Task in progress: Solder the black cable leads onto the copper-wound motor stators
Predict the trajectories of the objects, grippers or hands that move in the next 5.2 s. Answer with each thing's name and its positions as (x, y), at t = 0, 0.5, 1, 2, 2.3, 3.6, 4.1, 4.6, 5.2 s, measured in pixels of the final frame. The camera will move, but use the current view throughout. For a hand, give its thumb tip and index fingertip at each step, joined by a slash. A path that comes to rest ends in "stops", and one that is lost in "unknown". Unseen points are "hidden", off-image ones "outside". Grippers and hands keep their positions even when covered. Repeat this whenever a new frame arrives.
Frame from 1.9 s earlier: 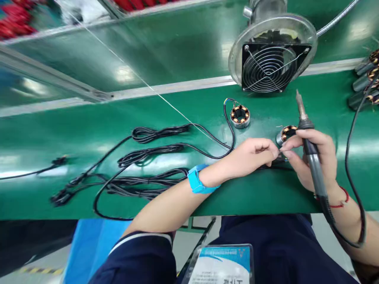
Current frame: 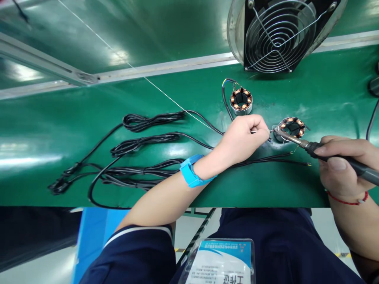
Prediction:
soldering iron: hidden (326, 148) (311, 142) (315, 140) (307, 137) hidden (335, 151) (329, 143) (311, 146)
bundled black power cable: (148, 121) (147, 120) (142, 122) (138, 121) (140, 122) (152, 123) (153, 123) (149, 123) (144, 123)
left hand: (263, 133)/(263, 140) (262, 132)/(264, 139) (266, 131)/(266, 138) (267, 137)/(268, 145) (266, 135)/(267, 142) (267, 129)/(269, 135) (268, 129)/(271, 134) (268, 128)/(272, 135) (270, 131)/(274, 138)

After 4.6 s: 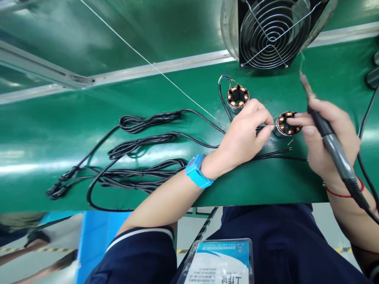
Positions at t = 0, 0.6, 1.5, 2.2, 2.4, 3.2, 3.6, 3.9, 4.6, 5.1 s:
soldering iron: (327, 136) (309, 140) (314, 137) (300, 132) (324, 137) (320, 169) (322, 167) (321, 167) (319, 134) (301, 135)
copper-wound motor stator: (287, 125) (288, 123) (286, 124) (283, 123) (286, 124) (286, 125) (286, 125) (286, 125) (286, 126) (282, 135)
left hand: (266, 124)/(270, 131) (268, 127)/(273, 134) (266, 131)/(271, 139) (261, 128)/(266, 133) (262, 131)/(266, 134) (261, 129)/(265, 133) (261, 128)/(265, 133) (262, 128)/(266, 132) (268, 128)/(268, 121) (269, 128)/(260, 131)
right hand: (298, 131)/(311, 100) (284, 136)/(291, 108) (293, 140)/(290, 113) (279, 130)/(277, 105) (297, 136)/(307, 101) (301, 169)/(304, 159) (303, 170)/(313, 153) (302, 168)/(313, 154) (292, 132)/(293, 103) (283, 142)/(280, 111)

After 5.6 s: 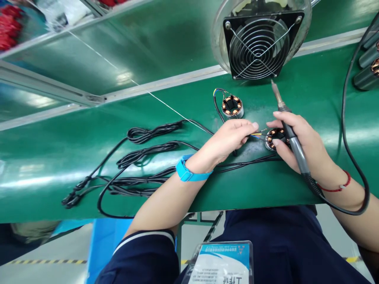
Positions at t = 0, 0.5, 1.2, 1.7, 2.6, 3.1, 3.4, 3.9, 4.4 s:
soldering iron: (292, 138) (292, 138) (292, 138) (295, 137) (284, 142) (291, 144) (289, 145) (292, 142) (292, 140)
copper-wound motor stator: (275, 140) (274, 144) (277, 143) (277, 142) (268, 145) (260, 148) (258, 146) (260, 145) (255, 147)
bundled black power cable: (151, 133) (149, 134) (149, 134) (146, 134) (141, 135) (138, 136) (141, 135) (139, 135) (138, 135)
left hand: (262, 127)/(253, 138) (264, 134)/(258, 136) (267, 139)/(258, 144) (262, 133)/(261, 140) (265, 133)/(255, 140) (267, 134)/(257, 139) (258, 131)/(256, 137) stops
right hand: (274, 141)/(270, 115) (270, 131)/(270, 108) (273, 145)/(269, 116) (269, 143)/(272, 117) (266, 141)/(267, 121) (266, 142)/(271, 118) (268, 142)/(272, 120) (273, 137)/(273, 117) (271, 135)/(273, 116)

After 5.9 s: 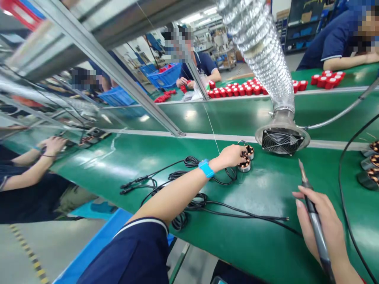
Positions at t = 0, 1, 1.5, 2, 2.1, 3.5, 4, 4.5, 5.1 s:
soldering iron: (313, 217) hidden hidden (309, 196) (313, 205) (301, 209) outside outside (341, 204)
copper-wound motor stator: (245, 163) (214, 137) stops
copper-wound motor stator: (249, 151) (210, 134) stops
copper-wound motor stator: hidden hidden hidden hidden hidden hidden hidden outside (324, 191)
bundled black power cable: (192, 163) (203, 159) (192, 122) (193, 126) stops
bundled black power cable: (179, 175) (198, 169) (195, 127) (185, 125) stops
pair of bundled black power cables: (185, 209) (185, 209) (185, 209) (185, 209) (185, 209) (189, 199) (185, 195) (188, 188) (189, 188)
left hand: (247, 160)/(247, 155) (200, 163)/(198, 157) (187, 126)/(193, 120) (217, 132)/(215, 129) (240, 171)/(239, 164) (176, 196)/(183, 192) (173, 200)/(182, 191) (250, 213)/(253, 206) (276, 186)/(275, 193)

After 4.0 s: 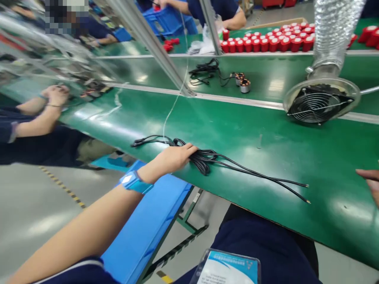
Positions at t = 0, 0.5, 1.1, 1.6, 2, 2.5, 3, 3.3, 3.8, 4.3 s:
soldering iron: outside outside (362, 176) (322, 181) (325, 180) (328, 180) (335, 176) (325, 181) (355, 180) (375, 186)
copper-wound motor stator: hidden outside (346, 163) (308, 170) (309, 174) (312, 173) (320, 170) (311, 173) (326, 168) (331, 165)
pair of bundled black power cables: (198, 156) (207, 146) stops
left hand: (190, 157)/(197, 151) (267, 174)/(269, 170) (296, 154)/(294, 160) (300, 160)/(294, 167) (309, 161)/(300, 166) (312, 163)/(302, 169) (302, 165)/(304, 172) (304, 171)/(307, 177) (296, 186)/(297, 188) (307, 173)/(299, 172)

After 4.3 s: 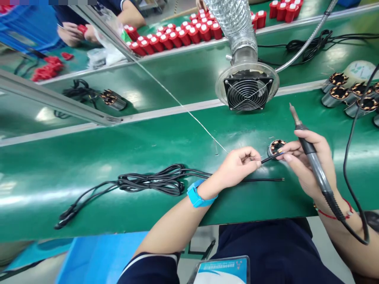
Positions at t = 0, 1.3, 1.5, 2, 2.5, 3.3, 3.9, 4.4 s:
soldering iron: (312, 156) (305, 150) (295, 155) (298, 166) (294, 169) (297, 168) (297, 168) (296, 160)
copper-wound motor stator: (277, 150) (277, 149) (272, 152) (269, 153) stops
left hand: (262, 164)/(257, 165) (259, 161)/(259, 164) (255, 157)/(255, 161) (253, 152)/(253, 155) stops
right hand: (285, 156)/(294, 135) (283, 151)/(292, 132) (279, 153)/(283, 134) (288, 165)/(289, 155) (286, 169)/(285, 159) (286, 169)/(286, 159) (287, 169)/(286, 158) (280, 162)/(289, 143)

